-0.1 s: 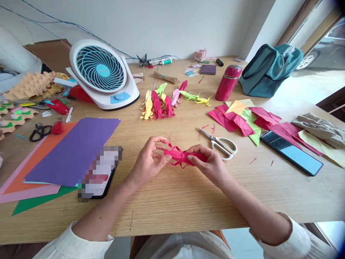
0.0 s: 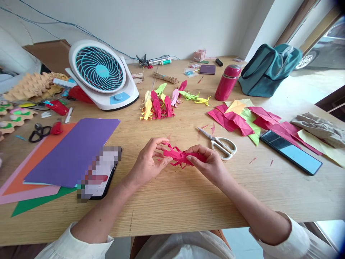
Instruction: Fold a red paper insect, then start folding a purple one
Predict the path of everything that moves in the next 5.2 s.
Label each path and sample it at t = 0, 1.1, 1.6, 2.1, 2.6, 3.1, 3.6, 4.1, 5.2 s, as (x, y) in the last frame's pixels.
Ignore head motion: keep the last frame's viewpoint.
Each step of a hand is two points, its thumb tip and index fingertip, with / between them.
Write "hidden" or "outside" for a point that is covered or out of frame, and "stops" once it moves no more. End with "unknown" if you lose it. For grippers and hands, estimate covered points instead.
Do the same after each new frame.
red paper insect: (180, 156) (180, 158) (180, 157) (181, 151) (181, 153) (182, 150) (185, 147) (186, 155) (182, 160)
left hand: (172, 157)/(169, 142) (175, 161)/(177, 153) (176, 160)/(178, 153) (172, 155)/(174, 147) (173, 157)/(174, 148) (174, 157)/(174, 146) (180, 163)/(177, 144) (170, 162)/(172, 162) (186, 175)/(175, 165)
right hand: (186, 157)/(186, 156) (183, 162)/(183, 158) (186, 156)/(184, 157) (193, 146)/(189, 151) (191, 148)/(188, 151) (194, 144)/(189, 150) (193, 144)/(189, 149) (187, 150)/(189, 158) (185, 154)/(185, 156)

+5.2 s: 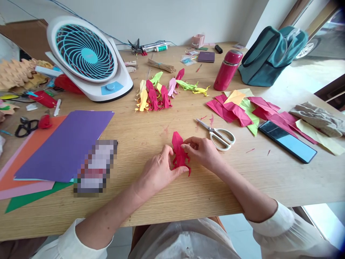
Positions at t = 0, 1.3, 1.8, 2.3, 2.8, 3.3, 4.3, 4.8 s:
red paper insect: (180, 152) (182, 146) (183, 145) (184, 146) (183, 144) (177, 152) (177, 151) (176, 148)
left hand: (184, 167)/(173, 157) (173, 155)/(175, 147) (173, 154)/(175, 145) (173, 153)/(175, 145) (173, 154)/(174, 148) (164, 152)/(166, 156) (168, 159)/(165, 167) (167, 157)/(167, 162)
right hand: (183, 146)/(183, 148) (183, 140)/(184, 151) (182, 143)/(184, 150) (181, 144)/(185, 152) (184, 143)/(181, 145) (192, 145)/(191, 148) (188, 158)/(193, 164) (185, 156)/(187, 160)

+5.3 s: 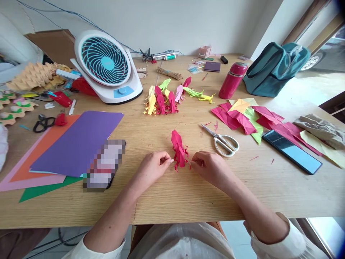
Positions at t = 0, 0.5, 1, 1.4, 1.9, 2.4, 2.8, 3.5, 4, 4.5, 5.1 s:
red paper insect: (179, 150) (180, 145) (179, 142) (179, 142) (177, 143) (173, 141) (174, 133) (183, 94) (182, 99) stops
left hand: (172, 160)/(170, 167) (175, 161)/(173, 168) (168, 155)/(169, 158) (166, 153)/(169, 157) (167, 153)/(168, 156) (165, 151)/(167, 153) (165, 150)/(167, 153) (172, 158)/(175, 161) (173, 158)/(176, 161) stops
right hand: (193, 163)/(197, 167) (191, 162)/(196, 167) (192, 148)/(195, 153) (181, 137)/(183, 141) (178, 150)/(181, 145) (180, 149)/(180, 142) (180, 138)/(181, 132) (184, 103)/(190, 99) (181, 106)/(187, 104) (180, 103)/(188, 99) (180, 105)/(186, 102)

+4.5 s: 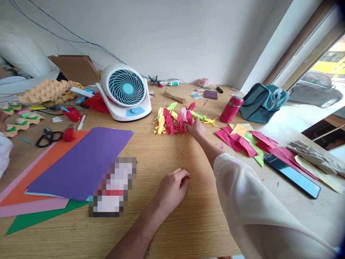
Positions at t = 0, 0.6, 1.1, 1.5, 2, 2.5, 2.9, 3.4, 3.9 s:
left hand: (187, 180)/(191, 183) (188, 180)/(192, 183) (187, 178)/(190, 181) (185, 177)/(189, 180) (148, 170)/(148, 171) (89, 190)/(90, 178) (93, 195)/(89, 181) (83, 194)/(87, 185) (81, 192)/(83, 187)
right hand: (187, 125)/(194, 121) (187, 126)/(192, 124) (197, 142)/(194, 136) (189, 170)/(183, 172) (189, 171)/(184, 173) stops

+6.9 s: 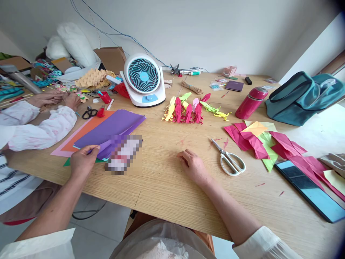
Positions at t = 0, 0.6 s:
purple paper sheet: (111, 132) (95, 115)
left hand: (100, 147)/(99, 148) (72, 126)/(63, 128)

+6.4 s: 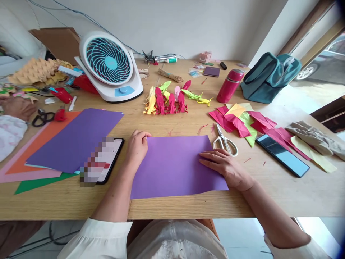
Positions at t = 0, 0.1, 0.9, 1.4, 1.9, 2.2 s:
purple paper sheet: (176, 165) (176, 165) (180, 156) (187, 172) (182, 173) (180, 166)
left hand: (144, 137)/(151, 137) (145, 137)/(152, 136) (175, 162)/(177, 165) (169, 167)/(169, 169) (160, 178)/(173, 170) (157, 176)/(169, 171)
right hand: (210, 169)/(197, 162) (210, 169)/(197, 161) (215, 160)/(208, 151) (213, 157)/(202, 155) (210, 163)/(200, 163) (211, 164)/(200, 164)

